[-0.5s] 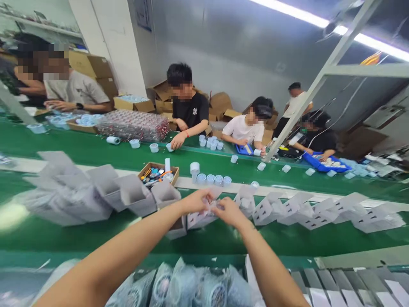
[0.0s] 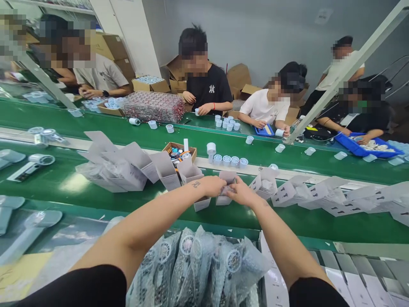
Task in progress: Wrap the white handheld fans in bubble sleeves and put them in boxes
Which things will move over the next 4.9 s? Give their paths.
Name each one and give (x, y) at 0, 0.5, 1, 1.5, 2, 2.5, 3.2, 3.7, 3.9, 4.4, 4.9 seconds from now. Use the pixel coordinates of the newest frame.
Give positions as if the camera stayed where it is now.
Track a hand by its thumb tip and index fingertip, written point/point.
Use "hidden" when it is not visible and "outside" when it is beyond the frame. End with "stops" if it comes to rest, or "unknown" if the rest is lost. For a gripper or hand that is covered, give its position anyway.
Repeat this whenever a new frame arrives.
white product box: (225, 191) (234, 191) (242, 194) (242, 194) (242, 194) (242, 194) hidden hidden hidden hidden hidden
bubble-wrapped handheld fan: (227, 188) (238, 186) (243, 192) (243, 192) (243, 192) hidden hidden hidden hidden hidden hidden
white product box: (197, 189) (197, 189) (206, 203) (211, 213) (214, 212) (166, 200) (95, 179) (109, 178) stops
bubble-wrapped handheld fan: (206, 266) (195, 257) (189, 277) (204, 203) (185, 205) (163, 208) (111, 187) (90, 178) stops
white handheld fan: (31, 232) (31, 232) (31, 232) (31, 232) (31, 232) (31, 232) (31, 232) (31, 232) (24, 242) (131, 236) (165, 280)
clear bubble sleeve: hidden hidden hidden hidden hidden hidden hidden (37, 304) (37, 304) (66, 289) (76, 271)
left hand: (222, 191)/(225, 189) (205, 284)/(196, 269) (185, 274)/(185, 267) (197, 223)/(202, 220) (218, 225)/(219, 215) (147, 234)/(164, 225) (67, 199)/(81, 186) (17, 215)/(13, 218) (21, 248)/(16, 252) (88, 300)/(89, 285) (70, 242)/(69, 243)
right hand: (226, 194)/(228, 194) (241, 186)/(242, 181) (216, 204)/(213, 189) (212, 223)/(212, 199) (220, 222)/(219, 201) (181, 231)/(186, 195) (107, 237)/(109, 230) (107, 263)/(113, 254) (71, 273)/(84, 267) (106, 231)/(119, 232) (151, 273)/(157, 268)

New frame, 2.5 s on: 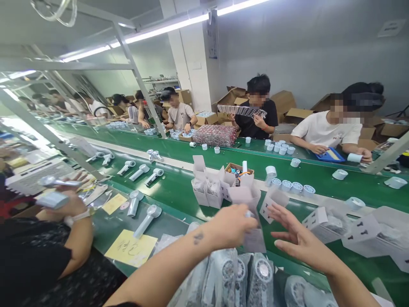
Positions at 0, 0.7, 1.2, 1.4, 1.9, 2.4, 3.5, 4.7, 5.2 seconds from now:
white product box: (246, 209) (180, 185) (186, 187) stops
bubble-wrapped handheld fan: (249, 215) (198, 192) (180, 184) stops
white handheld fan: (148, 220) (148, 220) (148, 220) (147, 220) (220, 233) (257, 285) outside outside (332, 246)
clear bubble sleeve: hidden hidden (169, 265) (169, 265) (175, 263) (189, 249) (215, 277) outside (336, 247)
left hand: (245, 232)/(255, 230) (171, 195)/(177, 188) (152, 200)/(149, 202) (150, 223)/(147, 225) (192, 279)/(190, 267) (190, 224)/(186, 225) (224, 277)/(220, 274) outside/(300, 299) (310, 226)/(298, 230)
right hand: (274, 238)/(269, 207) (200, 230)/(199, 225) (204, 251)/(204, 246) (191, 248)/(194, 248) (213, 222)/(216, 227) (254, 269)/(252, 269) outside/(231, 285) outside (346, 212)/(336, 197)

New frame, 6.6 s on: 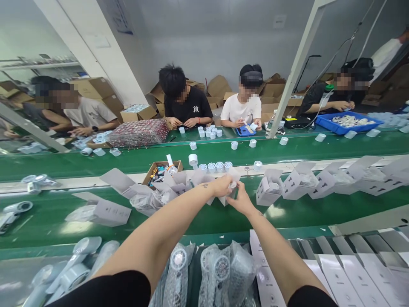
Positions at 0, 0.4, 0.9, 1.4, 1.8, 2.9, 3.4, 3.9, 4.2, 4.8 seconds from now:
white handheld fan: (233, 185) (242, 188) (244, 187) (247, 185) (247, 185) (247, 185) hidden hidden hidden hidden
clear bubble sleeve: (233, 185) (242, 188) (244, 187) (247, 185) (247, 185) (247, 185) hidden hidden hidden hidden
white product box: (229, 193) (239, 186) (245, 185) (245, 185) (245, 185) (245, 185) (245, 185) hidden hidden hidden
white product box: (201, 181) (201, 181) (201, 181) (210, 202) (214, 201) (224, 189) (224, 189) hidden hidden hidden
bubble-wrapped handheld fan: (219, 275) (219, 275) (219, 281) (205, 183) (215, 192) (225, 190) (225, 190) hidden hidden hidden
white product box: hidden hidden hidden hidden hidden (150, 148) (99, 182) (58, 210) (36, 225) (54, 220)
white product box: hidden hidden hidden hidden hidden (180, 200) (202, 192) (170, 199) (161, 206) (75, 173)
left hand: (232, 195)/(234, 187) (224, 208)/(226, 210) (217, 297)/(221, 254) (196, 201)/(205, 188) (209, 193)/(216, 191) (160, 158)/(153, 166) unknown
right hand: (227, 198)/(233, 182) (239, 194)/(238, 185) (219, 184)/(209, 177) (211, 204)/(211, 187) (218, 205)/(219, 189) (184, 215)/(188, 185) (202, 197)/(207, 170) (172, 204)/(176, 179) (152, 197)/(150, 183) (52, 182)/(58, 163)

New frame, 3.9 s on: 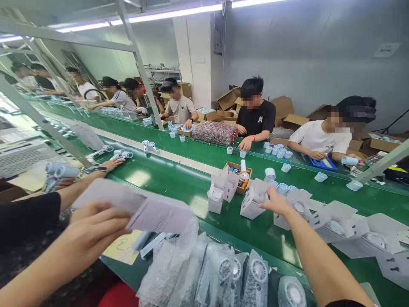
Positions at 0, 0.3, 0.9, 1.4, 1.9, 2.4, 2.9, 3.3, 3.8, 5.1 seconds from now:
white product box: (191, 171) (170, 175) (169, 175) (164, 171) (185, 180) stops
white product box: (254, 200) (250, 202) (214, 150) (188, 178) (192, 181) stops
white product box with wrapped fan: (217, 194) (217, 194) (217, 194) (217, 194) (224, 200) (231, 200) (233, 200) (238, 203) (255, 206) (255, 206)
white handheld fan: hidden (159, 240) (159, 240) (159, 240) (159, 240) (159, 240) (159, 240) (159, 240) (159, 240) (224, 286)
clear bubble sleeve: hidden hidden hidden hidden hidden hidden hidden hidden (164, 279) (183, 233)
right hand: (260, 205)/(263, 183) (245, 191)/(245, 177) (207, 152)/(213, 140) (177, 177)/(181, 173) (228, 202)/(228, 199) (237, 201)/(231, 201) (235, 200)/(235, 202) (238, 212)/(246, 190) (242, 205)/(258, 195) (211, 280)/(214, 264)

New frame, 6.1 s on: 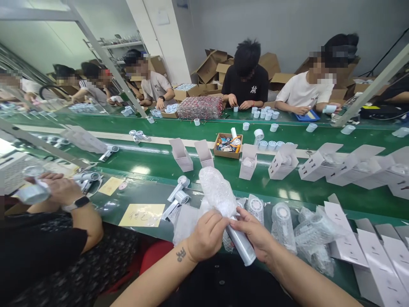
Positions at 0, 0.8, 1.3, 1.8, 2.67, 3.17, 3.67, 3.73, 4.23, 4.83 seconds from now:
white product box: (204, 154) (204, 154) (204, 154) (214, 163) (221, 161) (229, 160) (239, 161) stops
white handheld fan: (236, 232) (234, 252) (199, 210) (209, 148) (222, 161) (230, 161) (239, 161) stops
clear bubble sleeve: (217, 193) (232, 245) (197, 209) (208, 148) (222, 161) (230, 161) (239, 161) stops
clear bubble sleeve: hidden hidden hidden hidden hidden (189, 225) (189, 210) (190, 209) (144, 195) (140, 200)
left hand: (223, 226)/(232, 224) (211, 247)/(218, 228) (198, 219)/(201, 199) (201, 143)/(199, 144) (222, 161)/(222, 157) (182, 238)/(178, 231) (192, 205)/(191, 209) (188, 202)/(188, 209) (135, 195)/(136, 197) (131, 199)/(134, 209)
right hand: (228, 221)/(230, 207) (244, 235)/(254, 248) (200, 186)/(204, 193) (215, 164)/(217, 152) (222, 166)/(225, 153) (214, 175)/(215, 166) (200, 224)/(195, 221) (201, 223)/(195, 221) (160, 209)/(158, 214) (167, 198)/(168, 202)

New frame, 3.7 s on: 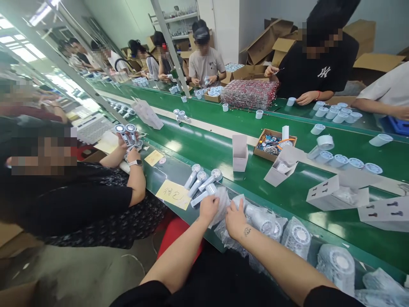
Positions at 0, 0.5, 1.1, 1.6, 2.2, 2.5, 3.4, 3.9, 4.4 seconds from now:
white product box: (240, 153) (240, 153) (240, 153) (240, 153) (240, 153) (240, 153) (240, 153) (240, 153) (259, 170)
white handheld fan: (204, 195) (202, 195) (209, 196) (226, 232) (256, 260) (264, 261) (261, 267) (250, 197) (272, 151)
clear bubble sleeve: (219, 206) (182, 180) (178, 184) (219, 198) (242, 220) (251, 223) (263, 269) (251, 198) (273, 151)
left hand: (219, 198)/(217, 204) (175, 179)/(174, 180) (171, 182)/(172, 191) (214, 206)/(217, 210) (239, 222)/(245, 226) (237, 219)/(243, 223) (246, 246)/(246, 244) (252, 189)/(248, 180) (264, 153)/(266, 149)
right hand: (228, 225)/(222, 219) (192, 196)/(189, 200) (200, 187)/(200, 191) (222, 241)/(224, 205) (257, 269)/(249, 231) (265, 257)/(257, 234) (277, 273)/(284, 287) (273, 188)/(272, 174) (264, 172)/(272, 160)

